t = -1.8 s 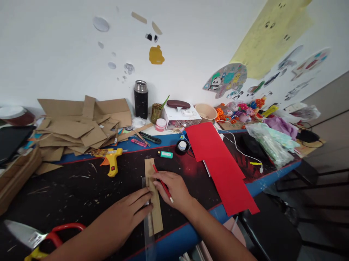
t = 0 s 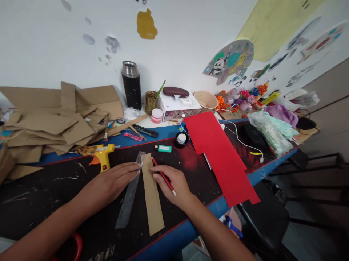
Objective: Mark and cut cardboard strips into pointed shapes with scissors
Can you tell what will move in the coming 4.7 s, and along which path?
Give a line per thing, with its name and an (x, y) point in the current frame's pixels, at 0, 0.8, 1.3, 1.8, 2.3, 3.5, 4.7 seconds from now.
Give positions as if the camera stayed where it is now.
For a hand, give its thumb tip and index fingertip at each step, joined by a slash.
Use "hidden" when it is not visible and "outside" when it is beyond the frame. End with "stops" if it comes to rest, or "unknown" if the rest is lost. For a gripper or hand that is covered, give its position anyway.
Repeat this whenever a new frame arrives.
red pencil: (164, 177) (164, 171) (167, 170) (165, 168) (164, 168) (161, 169) (160, 168)
right hand: (155, 175)/(148, 172) (152, 162)/(148, 167) (155, 160)/(151, 168) (156, 160)/(151, 169) (154, 160)/(149, 169) (153, 161)/(146, 167) (151, 162)/(147, 166)

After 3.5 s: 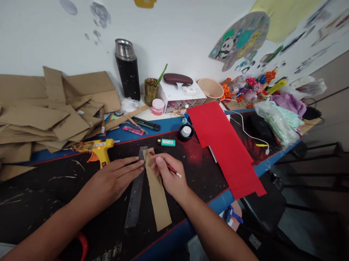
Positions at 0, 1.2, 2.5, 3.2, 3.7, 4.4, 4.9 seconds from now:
brown cardboard strip: (158, 190) (158, 190) (158, 190) (154, 192) (131, 205) (136, 205) (136, 199)
clear plastic ruler: (137, 187) (137, 187) (136, 187) (111, 186) (103, 195) (124, 191) (131, 182)
red pencil: (166, 165) (164, 164) (168, 173) (170, 185) (142, 207) (155, 207) (160, 209)
left hand: (131, 176)/(146, 171) (132, 175)/(146, 170) (133, 174)/(144, 170) (108, 177)/(124, 165) (99, 189)/(114, 174) (115, 214)/(122, 209) (130, 195)/(138, 185)
right hand: (157, 157)/(149, 163) (155, 157)/(150, 162) (156, 162)/(152, 176) (160, 183)/(154, 181) (130, 211)/(121, 204) (144, 211)/(135, 202) (148, 211)/(140, 204)

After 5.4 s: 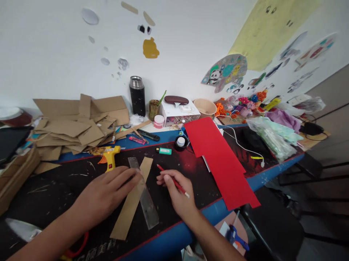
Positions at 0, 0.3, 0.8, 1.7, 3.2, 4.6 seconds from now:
red pencil: (173, 181) (173, 165) (170, 168) (167, 171) stops
left hand: (123, 184)/(141, 176) (130, 180)/(148, 176) (129, 185)/(148, 178) (137, 184)/(148, 180) stops
right hand: (165, 175)/(159, 175) (165, 159)/(160, 161) (163, 161)/(159, 163) (159, 166)/(154, 167) stops

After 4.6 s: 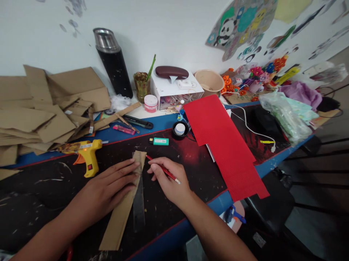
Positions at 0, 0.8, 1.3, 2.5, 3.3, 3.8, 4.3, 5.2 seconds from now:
brown cardboard strip: (125, 203) (125, 203) (125, 203) (125, 203) (125, 203) (125, 203) (129, 195) (129, 191)
clear plastic ruler: (139, 191) (139, 192) (139, 192) (139, 192) (141, 194) (137, 205) (136, 209) (129, 200)
red pencil: (164, 169) (163, 170) (160, 169) (161, 171) (169, 170) (169, 171) (157, 197) (150, 216)
left hand: (131, 185)/(138, 181) (131, 185)/(139, 180) (131, 184)/(140, 179) (132, 184)/(140, 179) (136, 186)/(141, 178) (115, 205)/(127, 191) (113, 240)/(132, 207) (119, 219)/(124, 196)
right hand: (152, 165)/(147, 166) (150, 167)/(145, 167) (149, 164)/(143, 165) (148, 164)/(145, 172) (159, 161)/(153, 171) (158, 161)/(154, 171) (137, 210)/(141, 192) (147, 213)/(138, 219)

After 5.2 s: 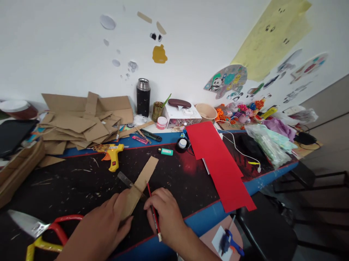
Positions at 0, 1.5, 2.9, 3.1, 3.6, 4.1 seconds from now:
brown cardboard strip: (137, 189) (147, 198) (150, 197) stops
clear plastic ruler: (139, 193) (166, 170) (155, 176) (154, 175) (156, 173) (156, 172)
red pencil: (154, 211) (179, 184) (170, 176) (169, 176) (170, 175) (171, 174)
left hand: (126, 213)/(132, 195) (131, 211)/(156, 204) (146, 196)/(155, 182) (147, 195)/(154, 180) stops
right hand: (151, 209)/(145, 210) (171, 180)/(171, 183) (162, 177)/(161, 174) (161, 178)/(160, 174) (163, 175)/(160, 172) (164, 174)/(161, 172)

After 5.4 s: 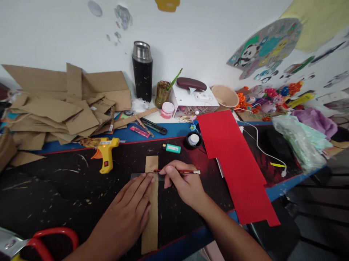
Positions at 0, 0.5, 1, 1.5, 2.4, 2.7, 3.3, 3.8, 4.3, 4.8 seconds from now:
clear plastic ruler: (160, 178) (158, 178) (156, 178) (157, 178) (159, 176) (159, 177) (161, 176) (162, 178) (162, 188) (165, 192)
red pencil: (177, 172) (170, 171) (168, 172) (172, 175) (167, 177) (167, 176) (179, 173) (185, 178) (175, 192) (184, 199)
left hand: (152, 203)/(158, 181) (148, 202)/(157, 182) (153, 203)/(157, 182) (153, 205)/(157, 182) (152, 203)/(157, 182) (152, 203)/(156, 182) (151, 203)/(156, 183) (149, 202)/(156, 184) (144, 202)/(157, 188) (139, 175)/(161, 172)
right hand: (166, 166)/(158, 175) (158, 165)/(154, 178) (154, 168)/(152, 181) (160, 171)/(159, 183) (154, 172)/(154, 186) (154, 170)/(155, 185) (168, 165)/(165, 179) (174, 173)/(168, 178) (166, 193)/(161, 187) (175, 197)/(171, 193)

